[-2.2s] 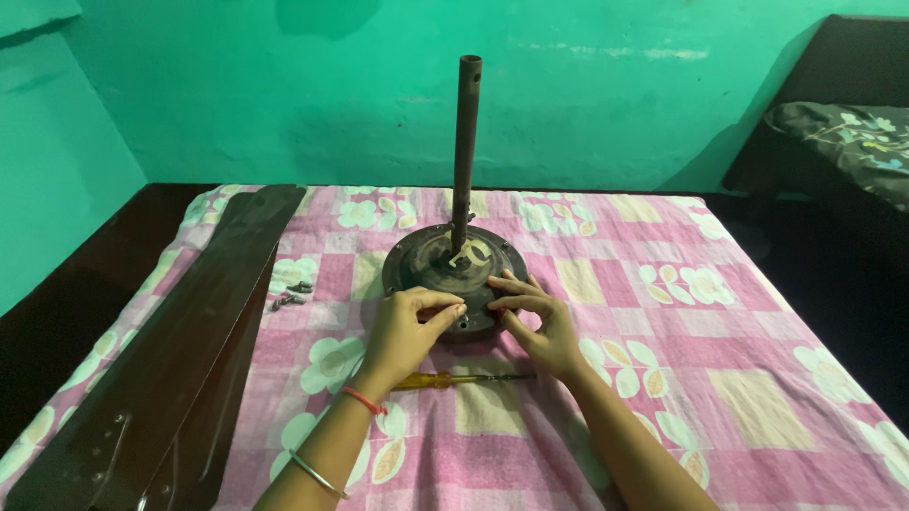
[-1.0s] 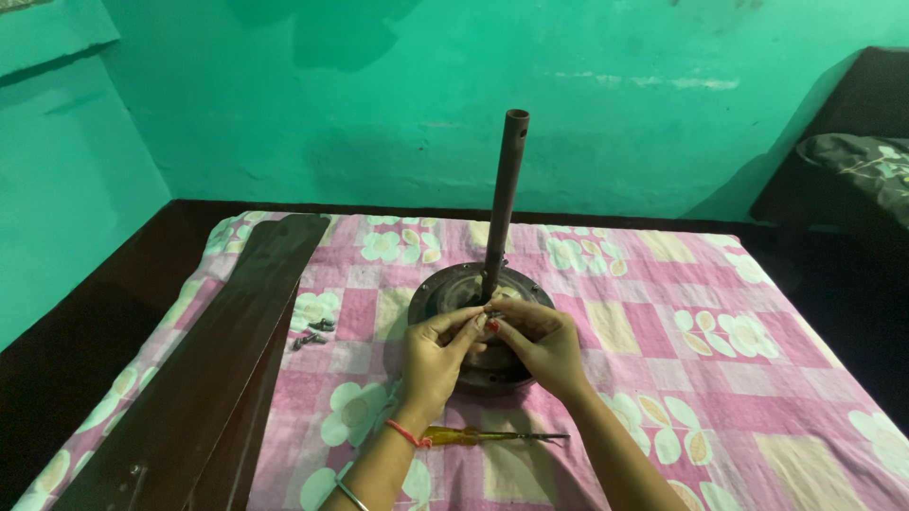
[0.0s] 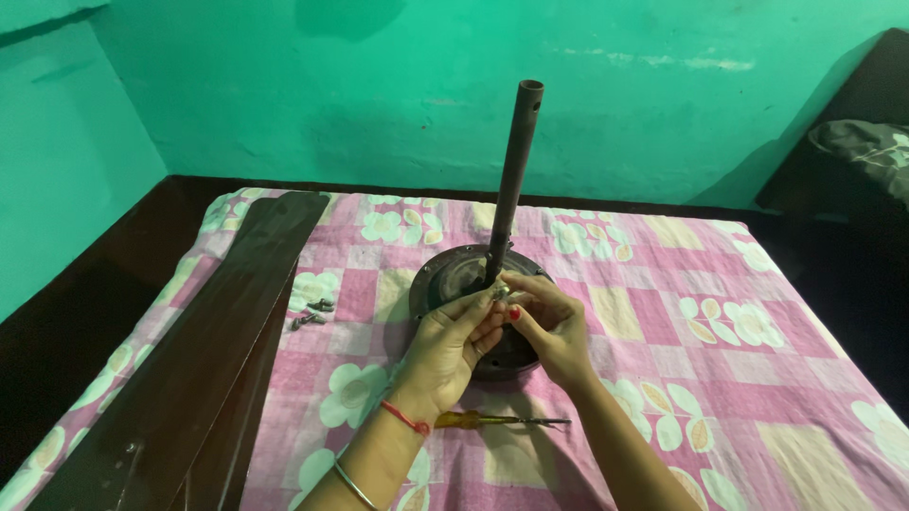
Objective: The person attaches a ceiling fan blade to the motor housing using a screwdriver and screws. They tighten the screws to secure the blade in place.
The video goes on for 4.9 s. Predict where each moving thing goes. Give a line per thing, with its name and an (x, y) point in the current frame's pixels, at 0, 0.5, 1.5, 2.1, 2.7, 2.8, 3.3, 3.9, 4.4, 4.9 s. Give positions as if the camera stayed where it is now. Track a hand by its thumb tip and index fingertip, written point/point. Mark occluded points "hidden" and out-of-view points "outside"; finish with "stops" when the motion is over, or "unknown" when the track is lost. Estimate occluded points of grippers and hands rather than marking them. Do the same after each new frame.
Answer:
short metal screw: (501, 291) (497, 298) (495, 297) (491, 297) (494, 298) (494, 299) (493, 299) (494, 298) (488, 295) (432, 258)
left hand: (479, 301)/(493, 291) (487, 303)/(493, 293) (485, 304)/(494, 297) (486, 308)/(490, 289) (485, 306)/(492, 297) (488, 306)/(495, 299) (487, 306)/(493, 298) (485, 304)/(492, 296) (478, 300)/(485, 292) (420, 260)/(425, 254)
right hand: (511, 310)/(504, 283) (508, 312)/(500, 293) (505, 316)/(501, 302) (505, 320)/(501, 295) (506, 314)/(499, 295) (505, 313)/(498, 298) (503, 315)/(498, 299) (507, 314)/(504, 292) (513, 308)/(511, 296) (505, 304)/(501, 293)

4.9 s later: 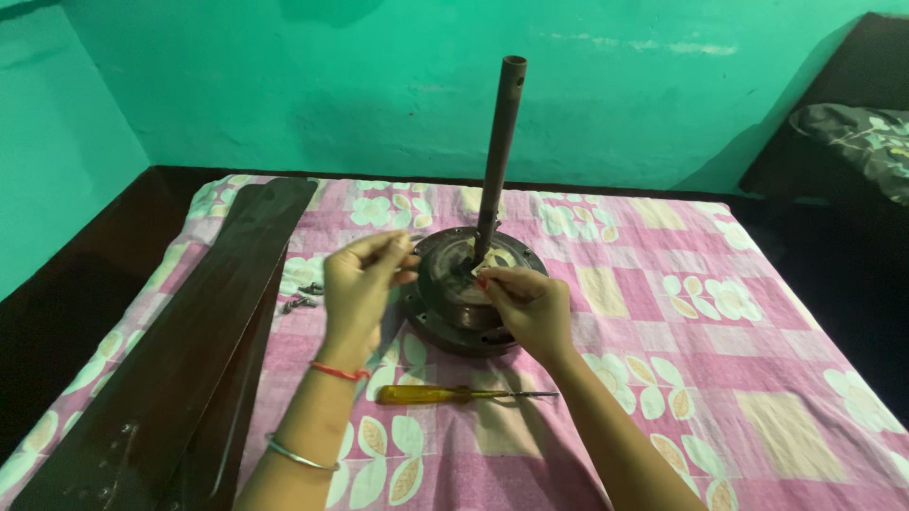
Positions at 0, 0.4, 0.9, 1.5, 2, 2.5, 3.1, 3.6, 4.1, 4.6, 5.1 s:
short metal screw: (413, 238) (307, 272) (281, 305) (284, 335) hidden hidden (289, 346) stops
small metal washer: (477, 273) (372, 257) (302, 279) (294, 322) (296, 332) (298, 334) stops
left hand: (402, 241)/(407, 236) (296, 273)/(298, 267) (276, 309)/(276, 302) (277, 331)/(279, 322) (271, 337)/(277, 340) (297, 307)/(295, 299) (425, 362)/(442, 335) (438, 357)/(454, 333) (431, 353)/(451, 329) (425, 344)/(433, 319) (440, 354)/(445, 330)
right hand: (488, 283)/(484, 271) (394, 265)/(382, 255) (319, 281)/(311, 274) (315, 320)/(307, 317) (317, 327)/(309, 323) (326, 326)/(315, 308) (518, 350)/(519, 324) (526, 339)/(523, 319) (512, 353)/(505, 335) (507, 357)/(502, 332) (522, 348)/(517, 328)

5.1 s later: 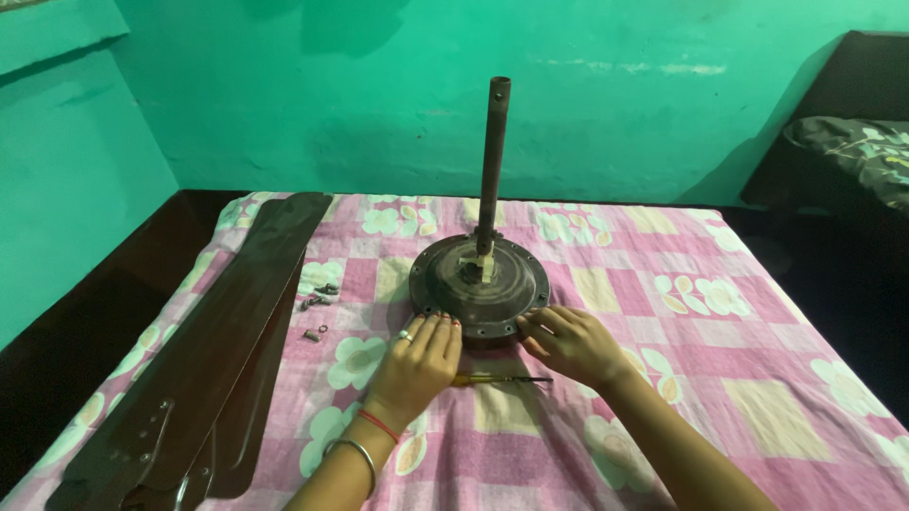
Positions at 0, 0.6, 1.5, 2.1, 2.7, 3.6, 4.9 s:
yellow-handled screwdriver: (472, 379) (472, 379) (472, 379) (465, 377) (430, 314) (444, 291) (478, 258)
fan motor housing with downrod: (481, 270) (480, 269) (475, 269) (505, 260) stops
left hand: (446, 343)/(450, 320) (457, 349)/(466, 326) (441, 340)/(449, 320) (432, 380)/(410, 362) (412, 294)/(411, 271) (467, 311)/(439, 228) (501, 268)/(481, 177)
right hand: (523, 338)/(518, 319) (518, 341)/(510, 319) (528, 338)/(520, 318) (520, 355)/(520, 315) (530, 351)/(524, 310) (523, 347)/(528, 300) (520, 351)/(513, 302)

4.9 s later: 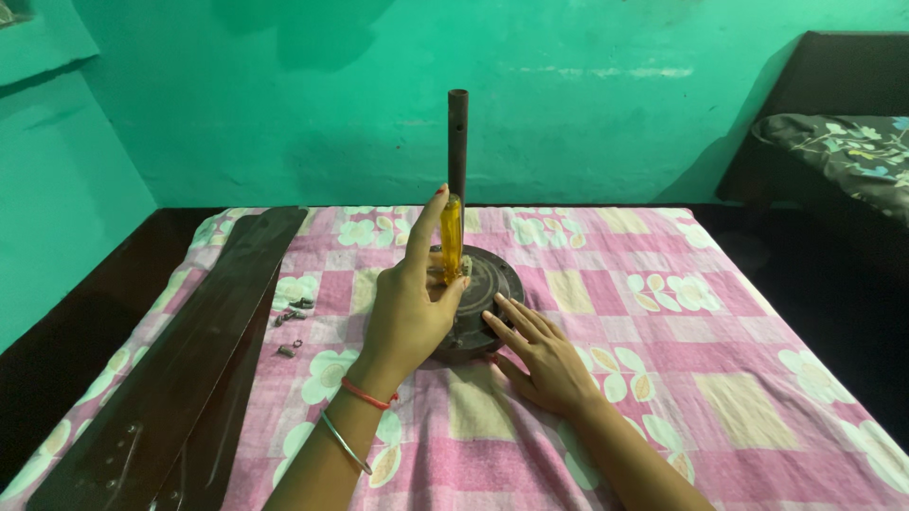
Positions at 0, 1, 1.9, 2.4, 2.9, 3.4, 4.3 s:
yellow-handled screwdriver: (452, 270) (460, 268) (469, 253) (465, 255) (457, 251) (459, 256) (456, 260)
left hand: (466, 280)/(438, 192) (478, 280)/(460, 198) (482, 270)/(473, 186) (487, 272)/(469, 191) (469, 256)/(457, 187) (476, 258)/(463, 185) (477, 257)/(460, 192)
right hand: (495, 361)/(485, 311) (454, 358)/(461, 340) (455, 373)/(457, 339) (456, 374)/(458, 341) (457, 365)/(461, 339) (461, 368)/(462, 340) (470, 363)/(463, 330)

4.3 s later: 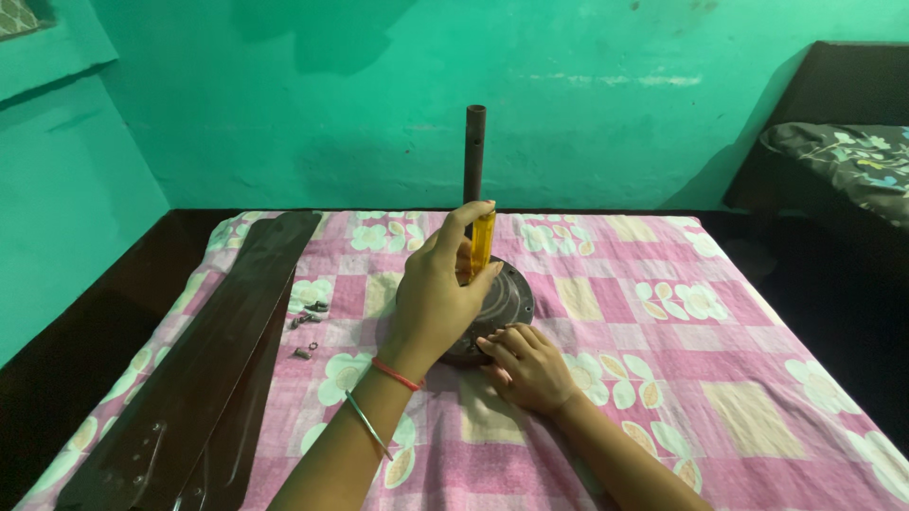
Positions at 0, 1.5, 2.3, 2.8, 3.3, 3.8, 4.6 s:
yellow-handled screwdriver: (479, 270) (485, 264) (482, 265) (497, 286) (487, 312) (493, 290) (477, 283)
left hand: (499, 267)/(485, 204) (509, 259)/(491, 202) (504, 263)/(486, 199) (509, 289)/(513, 222) (473, 367)/(439, 321) (461, 388)/(444, 338) (453, 394)/(446, 342)
right hand: (487, 370)/(481, 337) (485, 371)/(484, 341) (484, 375)/(484, 342) (518, 270)/(532, 233) (470, 277)/(492, 235) (492, 246)/(515, 207) (469, 264)/(487, 204)

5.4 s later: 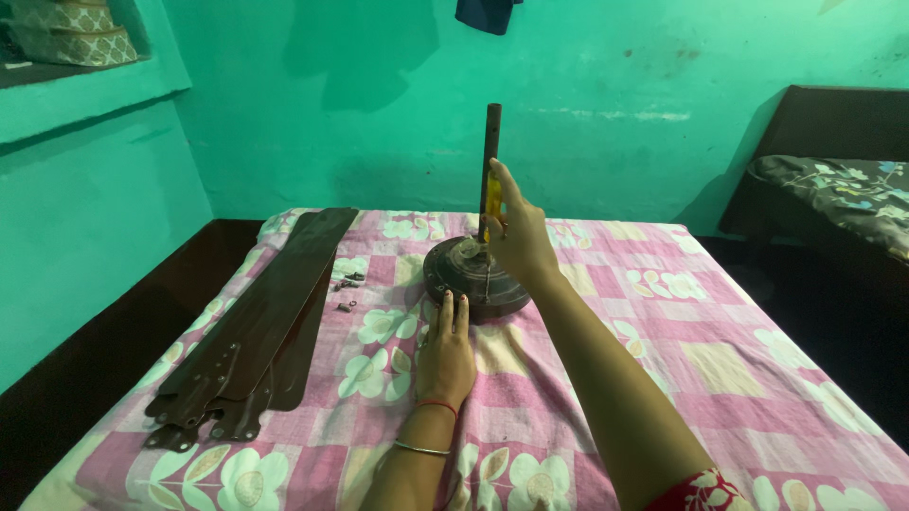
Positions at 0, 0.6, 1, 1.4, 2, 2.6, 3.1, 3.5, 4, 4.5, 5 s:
yellow-handled screwdriver: (490, 236) (493, 231) (492, 232) (492, 232) (481, 221) (491, 202) (498, 199) (506, 193) (503, 202) (492, 203) (497, 209)
left hand: (466, 340)/(461, 296) (464, 340)/(462, 296) (466, 340)/(461, 296) (465, 339)/(460, 295) (469, 286)/(457, 253) (499, 200)/(499, 155) (510, 199)/(501, 148) (510, 197)/(515, 147) (523, 205)/(522, 156) (511, 206)/(503, 153) (515, 212)/(510, 157)
right hand: (486, 219)/(495, 159) (490, 219)/(501, 162) (490, 221)/(501, 159) (481, 222)/(497, 166) (471, 213)/(484, 148) (487, 264)/(495, 225) (486, 307)/(488, 296) stops

